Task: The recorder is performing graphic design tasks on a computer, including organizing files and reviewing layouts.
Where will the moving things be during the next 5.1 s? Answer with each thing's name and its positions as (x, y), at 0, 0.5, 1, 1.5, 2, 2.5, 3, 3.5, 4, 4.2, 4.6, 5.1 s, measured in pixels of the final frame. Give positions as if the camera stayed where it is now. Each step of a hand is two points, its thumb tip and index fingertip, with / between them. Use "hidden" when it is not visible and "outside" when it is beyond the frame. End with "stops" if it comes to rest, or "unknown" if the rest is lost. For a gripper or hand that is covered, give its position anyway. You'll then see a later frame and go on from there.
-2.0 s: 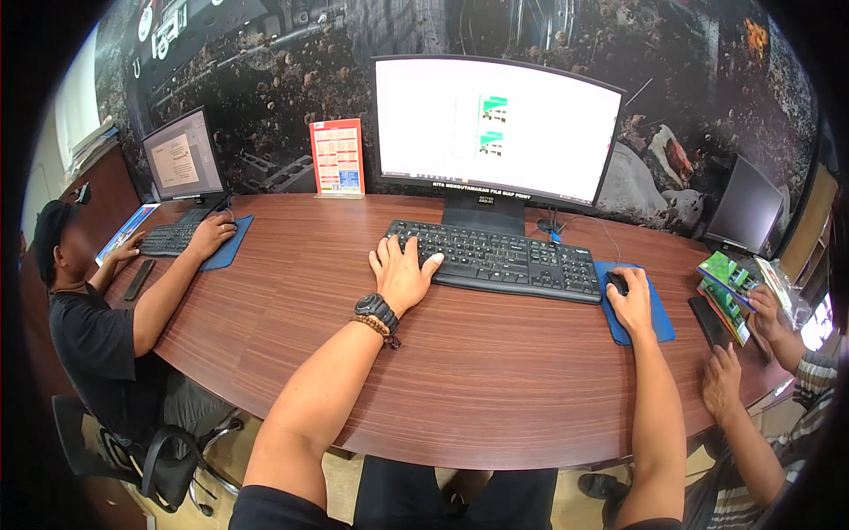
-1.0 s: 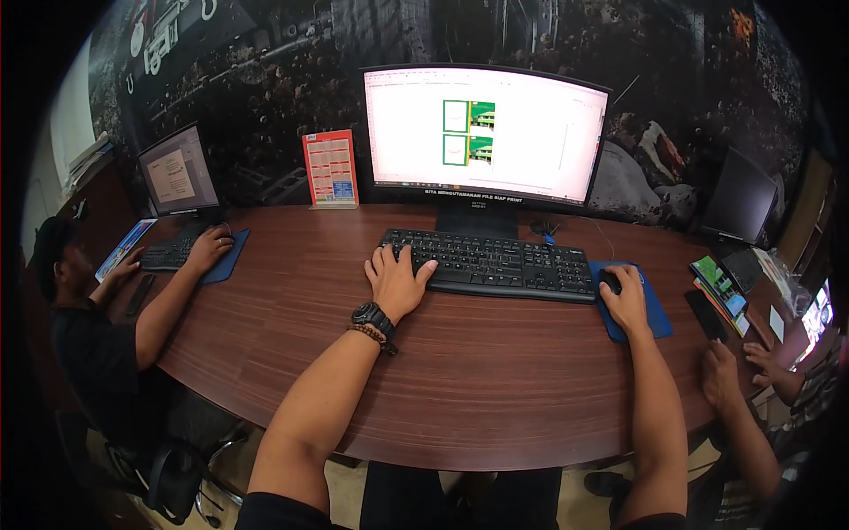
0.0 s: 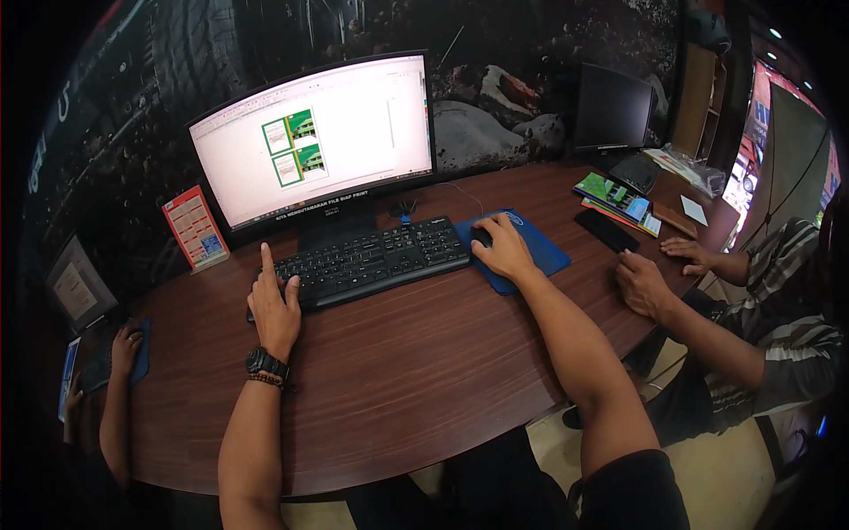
left hand: (294, 280)/(263, 245) (286, 283)/(261, 249) (284, 285)/(262, 258) (306, 280)/(282, 257) stops
right hand: (476, 244)/(478, 226) (484, 219)/(492, 205) (591, 200)/(600, 200) (537, 194)/(543, 186) (483, 238)/(487, 221) stops

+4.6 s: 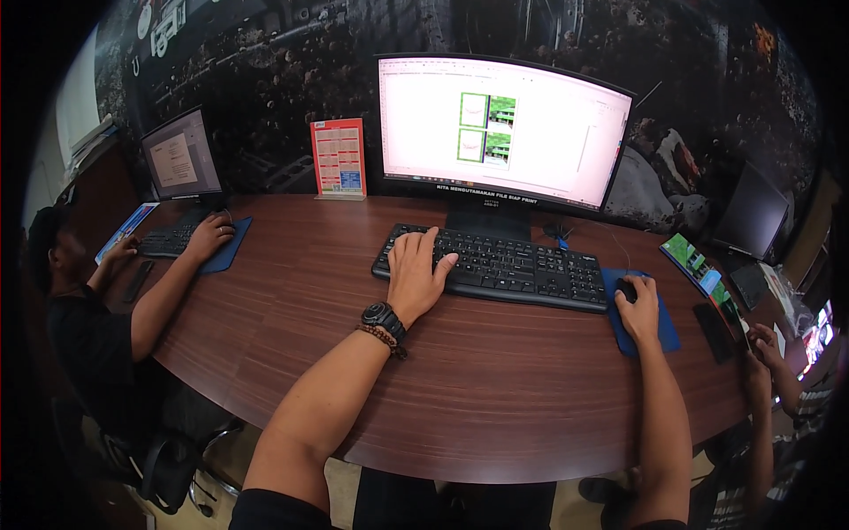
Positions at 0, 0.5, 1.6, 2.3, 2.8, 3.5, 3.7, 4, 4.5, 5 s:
left hand: (452, 257)/(435, 229) (452, 257)/(434, 229) (452, 258)/(435, 229) (439, 251)/(432, 261) (447, 248)/(436, 235) stops

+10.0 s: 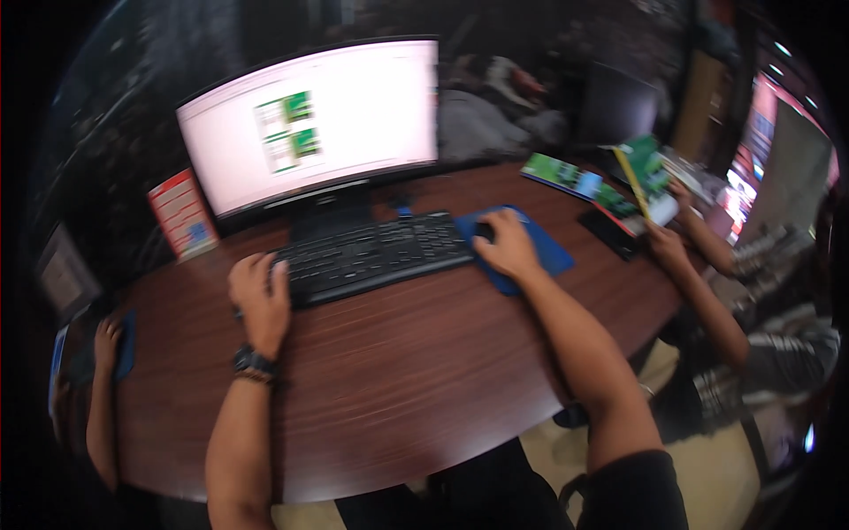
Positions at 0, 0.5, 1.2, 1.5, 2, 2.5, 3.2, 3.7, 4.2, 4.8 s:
right hand: (479, 241)/(484, 222) (476, 241)/(481, 222) (492, 239)/(496, 218) (492, 239)/(496, 218) (492, 240)/(496, 218) (490, 239)/(498, 216) (486, 241)/(495, 217) (485, 240)/(495, 217) (494, 239)/(500, 216) (488, 238)/(489, 219)

